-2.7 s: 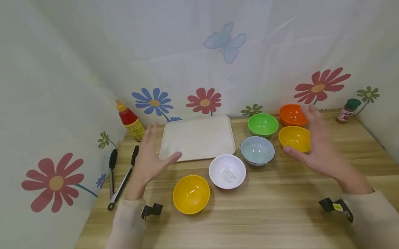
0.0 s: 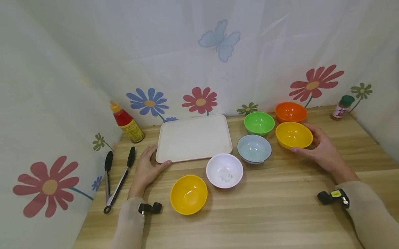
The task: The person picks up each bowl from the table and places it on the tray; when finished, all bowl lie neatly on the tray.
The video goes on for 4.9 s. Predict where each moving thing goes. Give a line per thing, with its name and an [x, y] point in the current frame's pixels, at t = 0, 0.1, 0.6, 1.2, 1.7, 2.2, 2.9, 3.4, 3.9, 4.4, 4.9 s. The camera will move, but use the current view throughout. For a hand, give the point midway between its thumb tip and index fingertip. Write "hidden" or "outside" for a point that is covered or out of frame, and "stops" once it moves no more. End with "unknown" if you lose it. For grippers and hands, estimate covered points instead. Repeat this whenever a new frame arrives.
yellow plastic bowl: [294, 136] [294, 136] [286, 123] [263, 110] [233, 103] [207, 99] [178, 97] [165, 100] [163, 111] [168, 121] [168, 126]
right hand: [290, 134] [291, 134] [285, 123] [261, 109] [232, 103] [206, 99] [179, 98] [165, 101] [162, 111] [167, 121] [167, 125]

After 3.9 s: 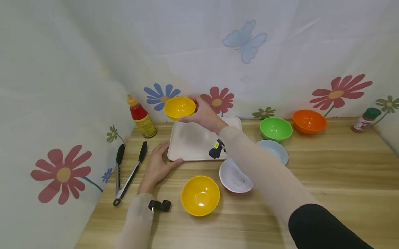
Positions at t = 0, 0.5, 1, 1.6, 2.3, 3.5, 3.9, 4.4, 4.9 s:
yellow plastic bowl: [180, 109] [183, 119] [182, 124] stops
right hand: [179, 109] [182, 119] [181, 123] [184, 124] [187, 121] [206, 89] [232, 81] [277, 93] [287, 129]

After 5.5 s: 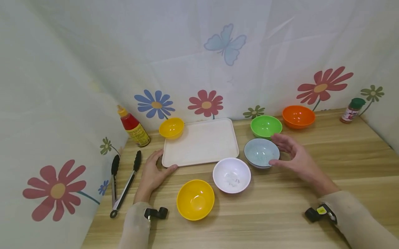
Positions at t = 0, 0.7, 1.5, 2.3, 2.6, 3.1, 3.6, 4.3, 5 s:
light blue bowl: [262, 153] [262, 153] [262, 153] [260, 142] [254, 135] [241, 120] [227, 112] [215, 108] [208, 109]
right hand: [265, 147] [260, 151] [259, 152] [257, 142] [252, 134] [240, 120] [226, 112] [214, 109] [208, 108]

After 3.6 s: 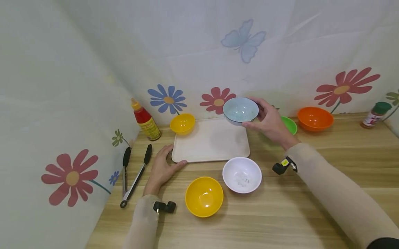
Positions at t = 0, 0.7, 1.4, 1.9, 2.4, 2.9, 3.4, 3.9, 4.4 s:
light blue bowl: [241, 111] [228, 106] [221, 106] [216, 109] [214, 113] [211, 121] [210, 123] stops
right hand: [239, 111] [227, 106] [221, 106] [215, 108] [213, 111] [211, 119] [210, 122] [212, 122] [213, 119]

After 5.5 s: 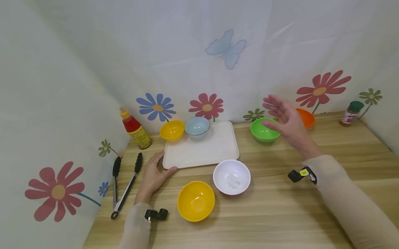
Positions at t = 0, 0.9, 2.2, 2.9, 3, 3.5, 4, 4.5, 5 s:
orange plastic bowl: [305, 118] [305, 118] [299, 119] [300, 114] [299, 110] [284, 105] [264, 107] [250, 109] [236, 111]
right hand: [260, 110] [305, 114] [297, 118] [297, 113] [296, 111] [282, 104] [262, 107] [248, 109] [235, 111]

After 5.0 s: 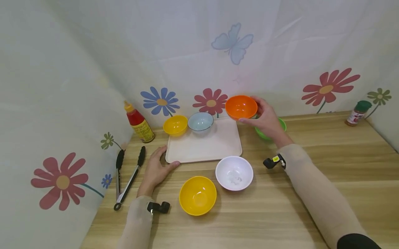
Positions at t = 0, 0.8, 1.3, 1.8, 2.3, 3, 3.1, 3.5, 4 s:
orange plastic bowl: [241, 108] [229, 111] [226, 115] [227, 120] stops
right hand: [240, 108] [228, 111] [225, 115] [226, 119] [228, 116] [236, 100] [239, 97] [257, 93] [279, 95]

